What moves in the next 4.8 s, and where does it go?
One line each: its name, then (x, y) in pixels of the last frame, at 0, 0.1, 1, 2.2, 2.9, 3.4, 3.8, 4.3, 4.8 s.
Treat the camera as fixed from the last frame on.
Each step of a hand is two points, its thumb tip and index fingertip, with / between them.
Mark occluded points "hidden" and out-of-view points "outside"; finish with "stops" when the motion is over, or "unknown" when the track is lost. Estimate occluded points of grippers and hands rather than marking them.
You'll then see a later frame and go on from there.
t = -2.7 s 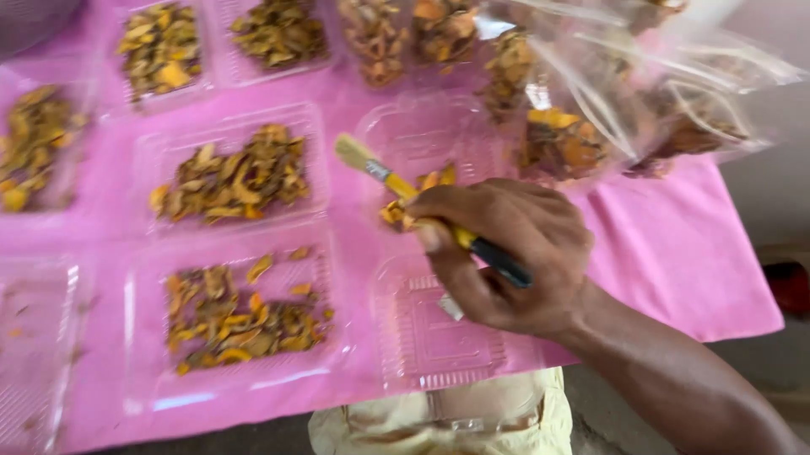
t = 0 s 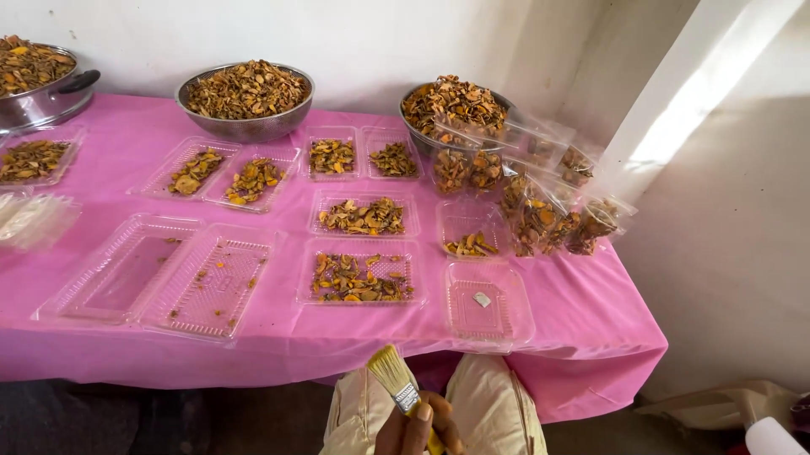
yellow-handled paintbrush: (416, 413) (409, 412) (301, 396) (338, 382) (379, 317) (379, 323) (380, 324) (383, 320) (390, 325)
left hand: (425, 406)/(447, 410) (418, 408)/(440, 409) (320, 397)/(313, 350) (353, 387)/(346, 344) (376, 339)/(369, 305) (381, 342)/(376, 314) (384, 342)/(378, 320) (388, 339)/(380, 314) (394, 342)/(386, 318)

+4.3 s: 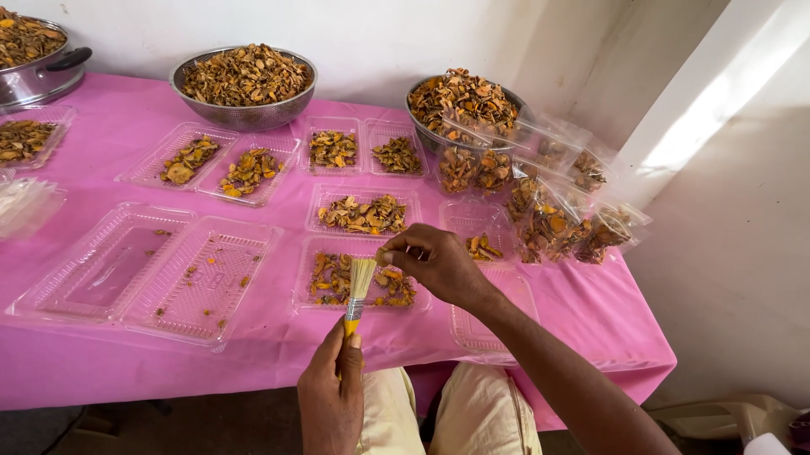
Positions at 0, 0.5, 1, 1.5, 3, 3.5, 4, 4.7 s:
yellow-handled paintbrush: (352, 325) (359, 330) (344, 332) (338, 345) (348, 344) (362, 332) (363, 335) (342, 340)
dried turmeric slice: (381, 258) (379, 263) (381, 273) (475, 225) hidden hidden hidden hidden
left hand: (357, 344)/(349, 318) (364, 347)/(356, 322) (350, 350)/(347, 322) (342, 362)/(333, 336) (353, 361)/(346, 334) (365, 347)/(361, 325) (369, 353)/(364, 327) (346, 356)/(340, 333)
right hand: (384, 257)/(382, 257) (388, 265)/(383, 259) (392, 270)/(385, 267) (484, 220)/(479, 233) (394, 261)/(389, 261) (392, 269)/(384, 263) (405, 271)/(396, 263) (412, 260)/(406, 257)

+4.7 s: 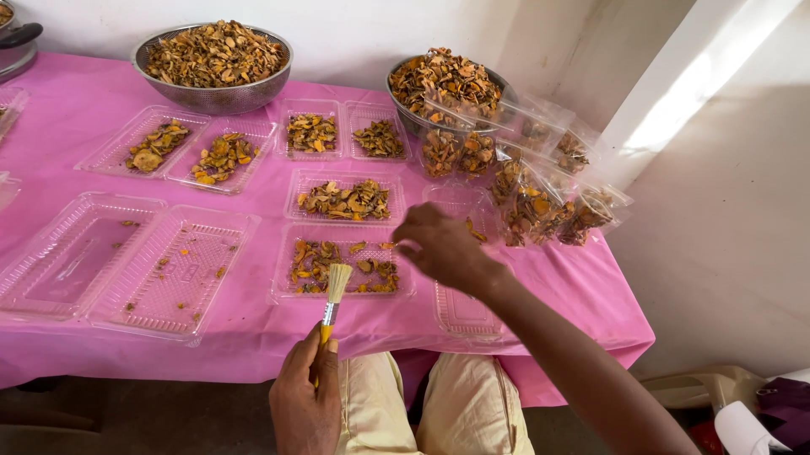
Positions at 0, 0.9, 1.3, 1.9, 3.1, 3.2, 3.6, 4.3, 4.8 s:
yellow-handled paintbrush: (327, 330) (337, 331) (330, 333) (324, 335) (344, 334) (332, 335) (337, 339) (310, 339) (312, 339)
dried turmeric slice: hidden hidden hidden hidden (359, 267) (366, 262) (403, 226) hidden hidden
left hand: (331, 346)/(324, 323) (342, 347)/(335, 323) (342, 352)/(335, 329) (327, 354)/(320, 328) (346, 351)/(339, 327) (339, 350)/(332, 328) (342, 356)/(343, 331) (315, 356)/(313, 334) (317, 356)/(314, 332)
right hand: (397, 247)/(391, 244) (376, 268)/(363, 266) (382, 272)/(371, 264) (453, 216)/(452, 225) (364, 265)/(356, 261) (370, 263)/(362, 261) (407, 226)/(405, 224) (385, 274)/(391, 263) (387, 248)/(394, 257)

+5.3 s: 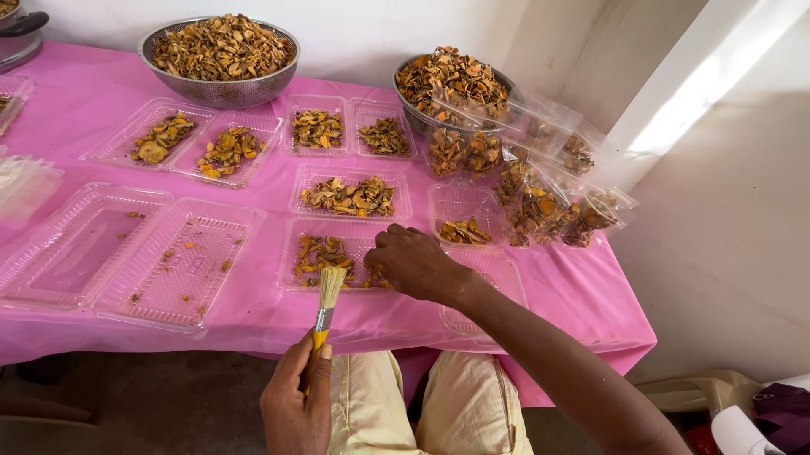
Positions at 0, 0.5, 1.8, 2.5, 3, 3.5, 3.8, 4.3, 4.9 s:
yellow-handled paintbrush: (320, 335) (345, 335) (314, 333) (316, 335) (351, 334) (334, 336) (331, 335) (328, 335) (351, 333)
dried turmeric slice: hidden (362, 267) (435, 225) hidden hidden hidden hidden hidden hidden
dried turmeric slice: hidden hidden hidden hidden (368, 268) (438, 213) hidden hidden hidden
left hand: (324, 352)/(322, 328) (348, 351)/(346, 327) (319, 350)/(315, 325) (323, 351)/(320, 328) (352, 352)/(350, 326) (338, 354)/(338, 329) (335, 352)/(336, 328) (333, 352)/(332, 327) (354, 350)/(353, 326)
right hand: (377, 269)/(372, 265) (373, 264)/(361, 263) (435, 217)/(431, 222) (371, 235)/(377, 243) (372, 265)/(368, 263) (440, 216)/(437, 212) (445, 215)/(451, 227) (409, 236)/(404, 239) (380, 274)/(376, 271)

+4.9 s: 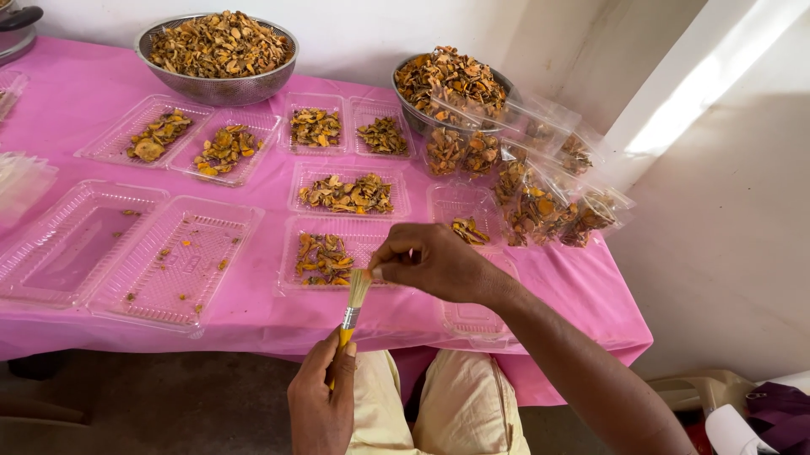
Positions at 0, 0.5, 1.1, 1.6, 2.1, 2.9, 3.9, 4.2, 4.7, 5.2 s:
yellow-handled paintbrush: (347, 332) (329, 334) (327, 335) (337, 331) (339, 332) (325, 333) (325, 333) (325, 334) (343, 325) (344, 326)
dried turmeric slice: hidden hidden hidden (345, 264) (365, 272) hidden hidden hidden hidden hidden
left hand: (349, 350)/(349, 326) (335, 352)/(332, 326) (330, 352)/(328, 328) (340, 348)/(339, 324) (342, 351)/(340, 326) (329, 352)/(327, 327) (329, 352)/(325, 327) (329, 351)/(326, 327) (345, 343)/(343, 318) (348, 343)/(345, 321)
right hand: (375, 273)/(372, 270) (477, 211)/(478, 223) (378, 249)/(393, 251) (358, 261)/(360, 267) (372, 267)/(375, 271) (399, 256)/(397, 245) (377, 252)/(383, 246) (364, 263)/(359, 251) (367, 258)/(365, 257) (381, 259)/(382, 260)

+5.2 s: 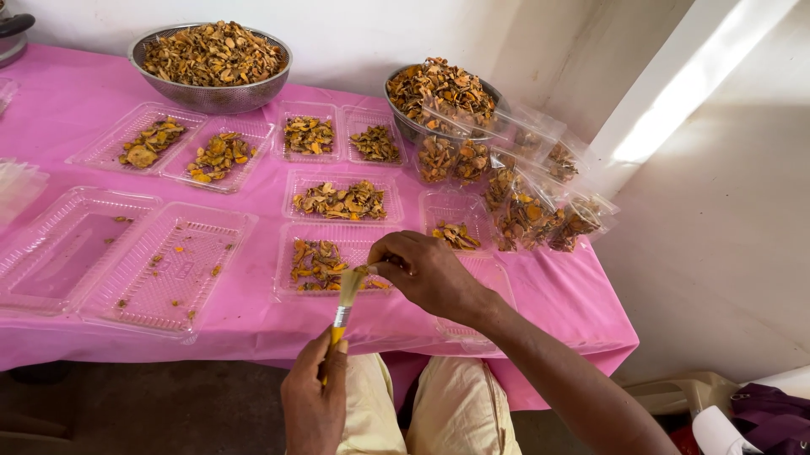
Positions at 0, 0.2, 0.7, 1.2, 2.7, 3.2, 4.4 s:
yellow-handled paintbrush: (338, 331) (331, 333) (328, 336) (319, 337) (317, 338) (321, 340) (327, 340)
dried turmeric slice: (368, 269) (365, 271) (414, 229) hidden hidden hidden hidden
left hand: (342, 348)/(339, 326) (336, 352)/(334, 327) (332, 354)/(330, 329) (324, 355)/(323, 331) (323, 357)/(320, 332) (324, 357)/(323, 332) (331, 359)/(329, 334)
right hand: (374, 264)/(375, 265) (379, 272)/(377, 270) (426, 237)/(425, 235) (387, 255)/(380, 248) (455, 220)/(465, 242) (380, 256)/(383, 258) (426, 222)/(427, 225)

